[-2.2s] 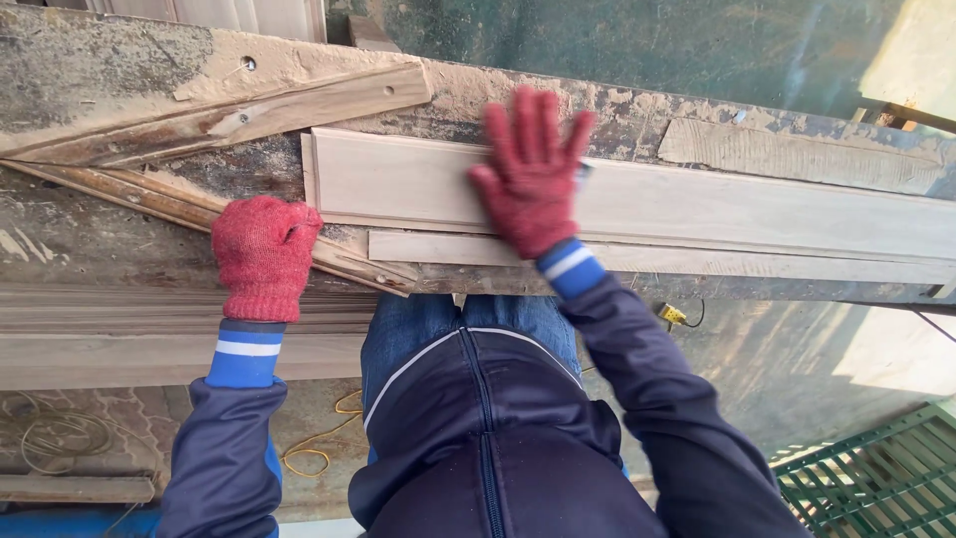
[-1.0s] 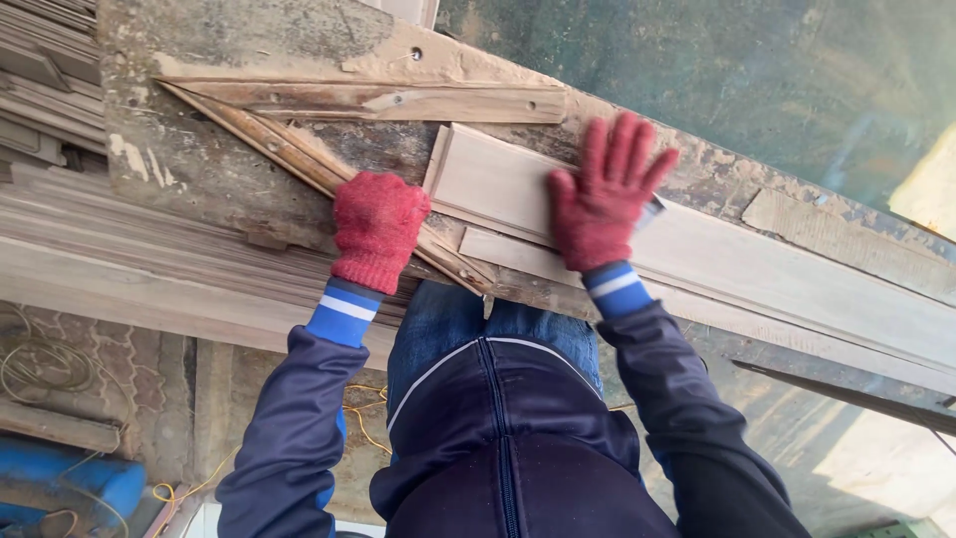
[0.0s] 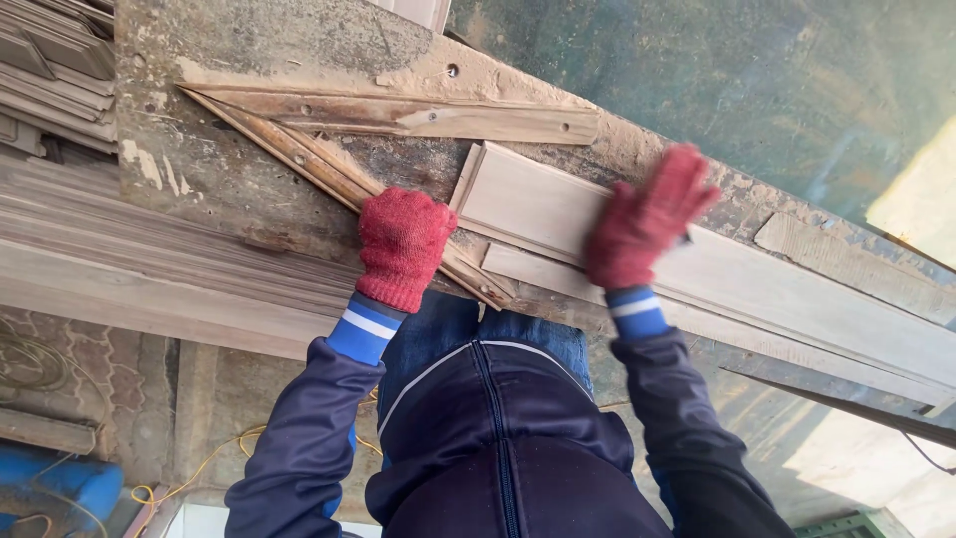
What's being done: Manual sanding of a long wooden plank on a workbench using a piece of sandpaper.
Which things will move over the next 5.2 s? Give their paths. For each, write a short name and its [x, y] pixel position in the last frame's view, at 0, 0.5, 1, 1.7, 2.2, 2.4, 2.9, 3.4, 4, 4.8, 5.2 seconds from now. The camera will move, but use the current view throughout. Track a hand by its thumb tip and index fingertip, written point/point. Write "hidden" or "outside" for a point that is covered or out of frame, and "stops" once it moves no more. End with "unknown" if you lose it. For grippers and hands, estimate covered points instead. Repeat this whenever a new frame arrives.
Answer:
folded grey-blue sandpaper: [657, 229] [590, 191] [652, 231] [601, 215] [742, 270] [757, 278] [849, 329] [810, 295] [741, 249] [721, 239] [755, 254]
left hand: [446, 217]/[435, 218] [437, 219]/[431, 221] [439, 221]/[430, 219] [453, 219]/[456, 222] [466, 232]/[469, 226] [522, 201]/[522, 168] [635, 173]/[644, 131] [616, 170]/[633, 126] [629, 176]/[643, 131] stops
right hand: [620, 183]/[668, 152] [582, 141]/[608, 98] [635, 183]/[671, 151] [582, 169]/[596, 122] [748, 221]/[806, 211] [758, 224]/[819, 220] [873, 297]/[931, 301] [809, 255]/[856, 234] [712, 208]/[736, 178] [682, 207]/[698, 170] [697, 221]/[724, 186]

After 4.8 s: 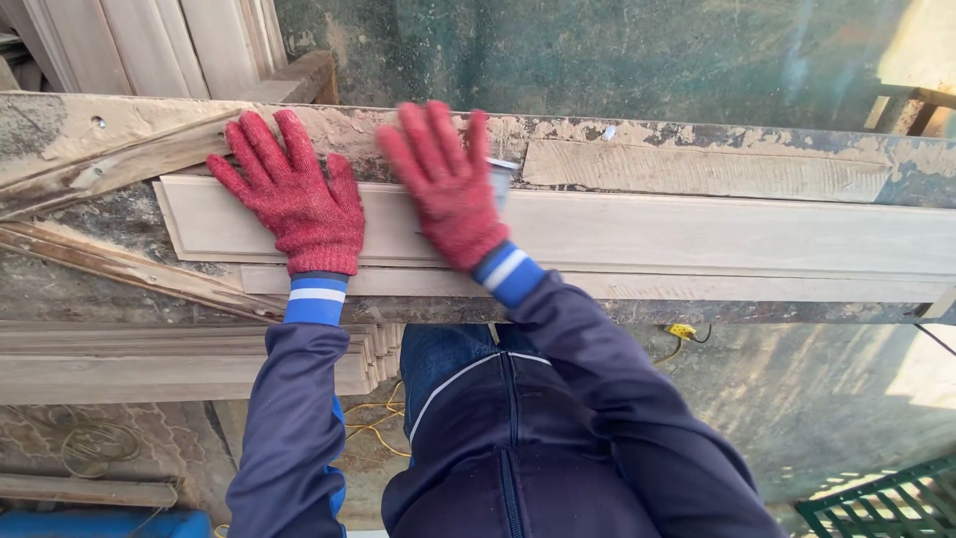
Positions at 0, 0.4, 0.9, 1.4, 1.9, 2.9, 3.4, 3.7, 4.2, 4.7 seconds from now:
long pale wooden plank: [583, 232] [583, 232] [583, 232] [583, 232] [608, 214] [571, 265] [550, 277] [555, 286] [551, 286] [558, 282]
folded grey-blue sandpaper: [478, 190] [515, 197] [583, 220] [485, 218] [497, 216] [473, 292] outside [87, 436] [293, 354] [358, 352]
left hand: [344, 154]/[288, 110] [347, 156]/[290, 109] [348, 154]/[292, 107] [333, 158]/[277, 118] [194, 205]/[157, 181] outside outside outside outside outside
right hand: [429, 168]/[386, 129] [456, 177]/[426, 136] [559, 183]/[558, 138] [455, 169]/[477, 136] [464, 259]/[501, 221] [461, 325]/[479, 265] [24, 525]/outside [94, 474]/[27, 405] [270, 388]/[267, 296] [333, 391]/[330, 320]

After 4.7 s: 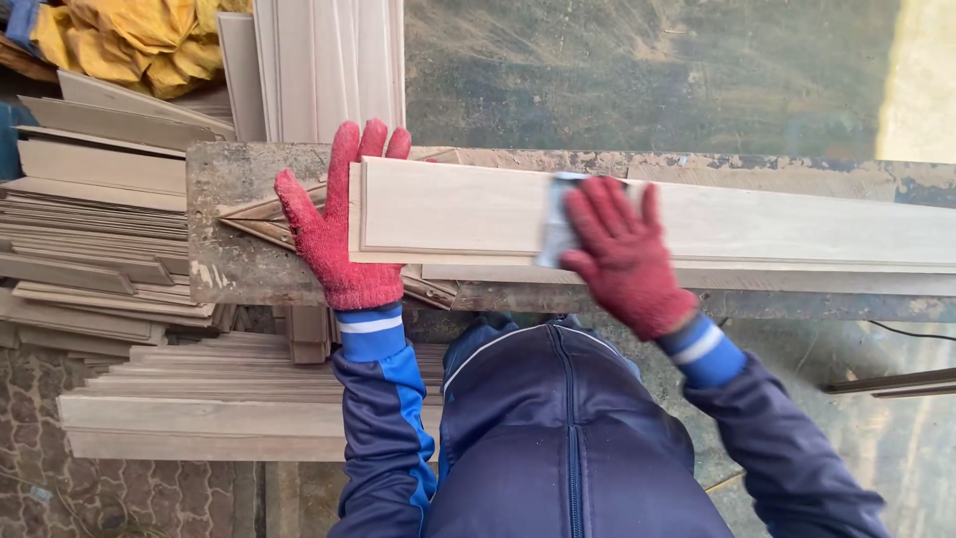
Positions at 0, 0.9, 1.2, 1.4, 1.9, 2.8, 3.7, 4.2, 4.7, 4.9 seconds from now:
long pale wooden plank: [680, 226] [699, 233] [679, 218] [689, 192] [679, 183] outside [955, 239] [889, 246] [838, 251] [820, 253]
folded grey-blue sandpaper: [575, 220] [789, 225] [726, 216] [614, 180] [750, 192] [894, 216] outside outside outside outside
left hand: [277, 182]/[349, 129] [487, 219]/[490, 172] [555, 253]/[524, 210] [549, 190]/[544, 185] [549, 172]/[519, 175] [718, 256]/[640, 220] [654, 237]/[581, 218] unknown
right hand: [550, 259]/[561, 196] [765, 255]/[783, 192] [693, 246]/[713, 192] [604, 225]/[617, 158] [724, 221]/[748, 169] [886, 247]/[907, 188] outside outside outside outside

